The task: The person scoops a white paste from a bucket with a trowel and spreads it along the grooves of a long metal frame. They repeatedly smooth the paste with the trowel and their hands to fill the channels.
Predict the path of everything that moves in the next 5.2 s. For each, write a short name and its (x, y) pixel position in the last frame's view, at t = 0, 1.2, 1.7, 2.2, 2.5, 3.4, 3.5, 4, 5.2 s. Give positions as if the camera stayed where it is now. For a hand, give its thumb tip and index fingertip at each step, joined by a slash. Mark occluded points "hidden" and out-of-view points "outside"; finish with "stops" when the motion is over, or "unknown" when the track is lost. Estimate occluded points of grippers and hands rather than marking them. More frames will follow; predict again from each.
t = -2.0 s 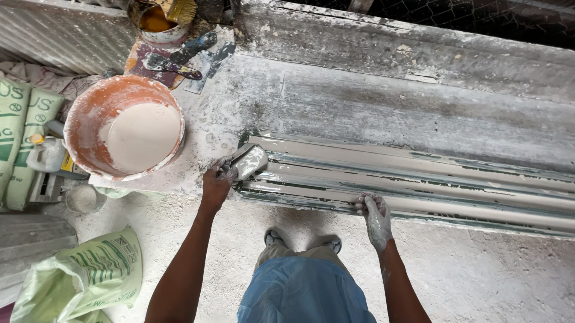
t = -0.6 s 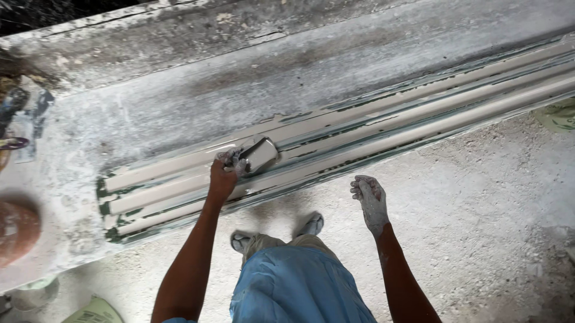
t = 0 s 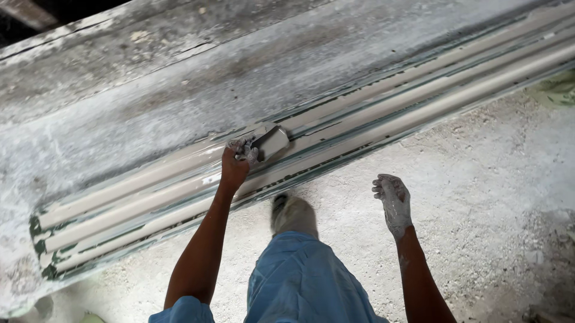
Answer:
small metal scoop: (269, 144) (433, 71) (502, 50) (532, 44) (560, 23) outside outside outside (463, 76)
left hand: (257, 150)/(252, 148) (424, 79)/(417, 71) (494, 55)/(486, 46) (523, 52)/(512, 41) (549, 33)/(542, 21) outside outside outside (476, 82)/(461, 79)
right hand: (385, 181)/(380, 177) (545, 107)/(537, 104) outside outside outside outside outside outside/(573, 36) (494, 51)/(487, 55)

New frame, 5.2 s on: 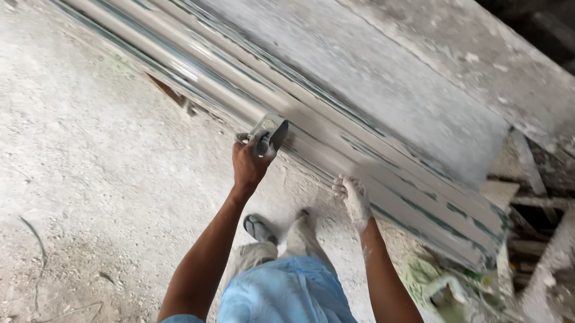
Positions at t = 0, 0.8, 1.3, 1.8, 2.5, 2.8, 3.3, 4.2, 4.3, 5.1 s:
small metal scoop: (270, 133) (116, 38) outside outside outside outside outside outside outside outside
left hand: (272, 150)/(266, 132) (125, 63)/(109, 38) outside outside outside outside outside outside outside outside
right hand: (345, 181)/(341, 179) (239, 98)/(236, 98) (179, 54)/(178, 54) outside outside outside outside outside outside outside

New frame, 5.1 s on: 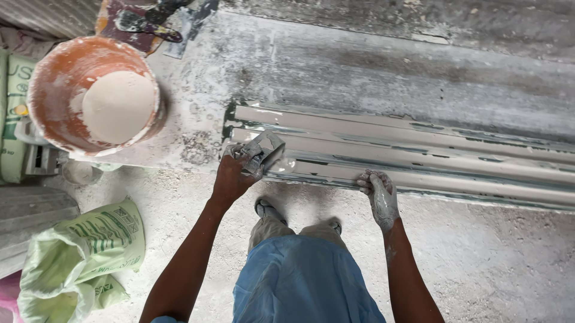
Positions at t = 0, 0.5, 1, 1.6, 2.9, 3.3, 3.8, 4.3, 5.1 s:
small metal scoop: (264, 152) (323, 154) (395, 158) (466, 168) (294, 120) (190, 112) (184, 108) (196, 110) hidden
left hand: (259, 175)/(248, 154) (305, 174)/(303, 153) (362, 174)/(370, 152) (431, 183)/(442, 165) (294, 135)/(273, 122) (198, 135)/(192, 136) (197, 140)/(180, 139) (260, 159)/(241, 158) (460, 185)/(439, 182)
right hand: (374, 174)/(368, 172) (416, 201)/(409, 197) (430, 213)/(423, 208) (437, 218)/(430, 213) (387, 140)/(383, 135) (305, 145)/(297, 113) (228, 105)/(221, 102) (280, 143)/(260, 124) (442, 169)/(426, 156)

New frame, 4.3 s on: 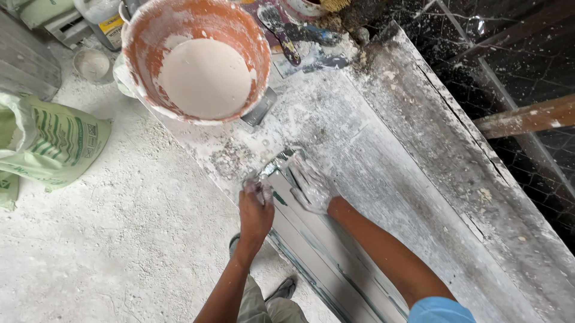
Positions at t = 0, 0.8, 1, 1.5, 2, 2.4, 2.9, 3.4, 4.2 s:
left hand: (268, 189)/(254, 173) outside outside outside outside outside outside outside outside
right hand: (293, 190)/(292, 162) outside/(388, 305) outside outside outside outside outside outside outside

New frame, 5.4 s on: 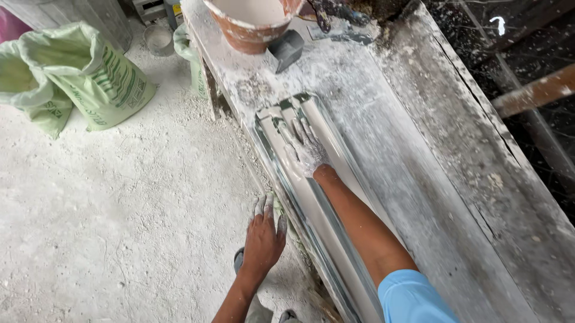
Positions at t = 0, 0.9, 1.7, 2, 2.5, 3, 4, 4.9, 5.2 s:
left hand: (283, 219)/(268, 196) (299, 256)/(285, 230) outside outside outside outside outside outside outside
right hand: (287, 145)/(284, 124) (313, 229)/(317, 202) outside outside outside outside outside outside (301, 272)/(313, 246)

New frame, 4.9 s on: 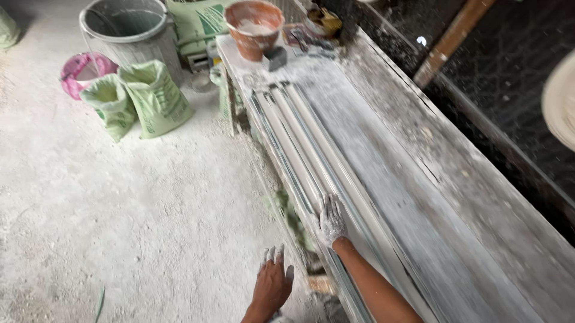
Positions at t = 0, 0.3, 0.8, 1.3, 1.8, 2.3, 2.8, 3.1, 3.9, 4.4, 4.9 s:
left hand: (290, 268)/(278, 248) (273, 189)/(263, 175) (254, 104)/(248, 97) (254, 106)/(247, 93) (257, 139)/(250, 127) (285, 250)/(277, 228) outside/(307, 309) outside outside outside outside
right hand: (314, 214)/(322, 193) (291, 147)/(301, 131) (262, 87)/(268, 72) (259, 100)/(264, 83) (268, 135)/(272, 119) (305, 246)/(310, 223) outside/(362, 313) outside outside outside outside

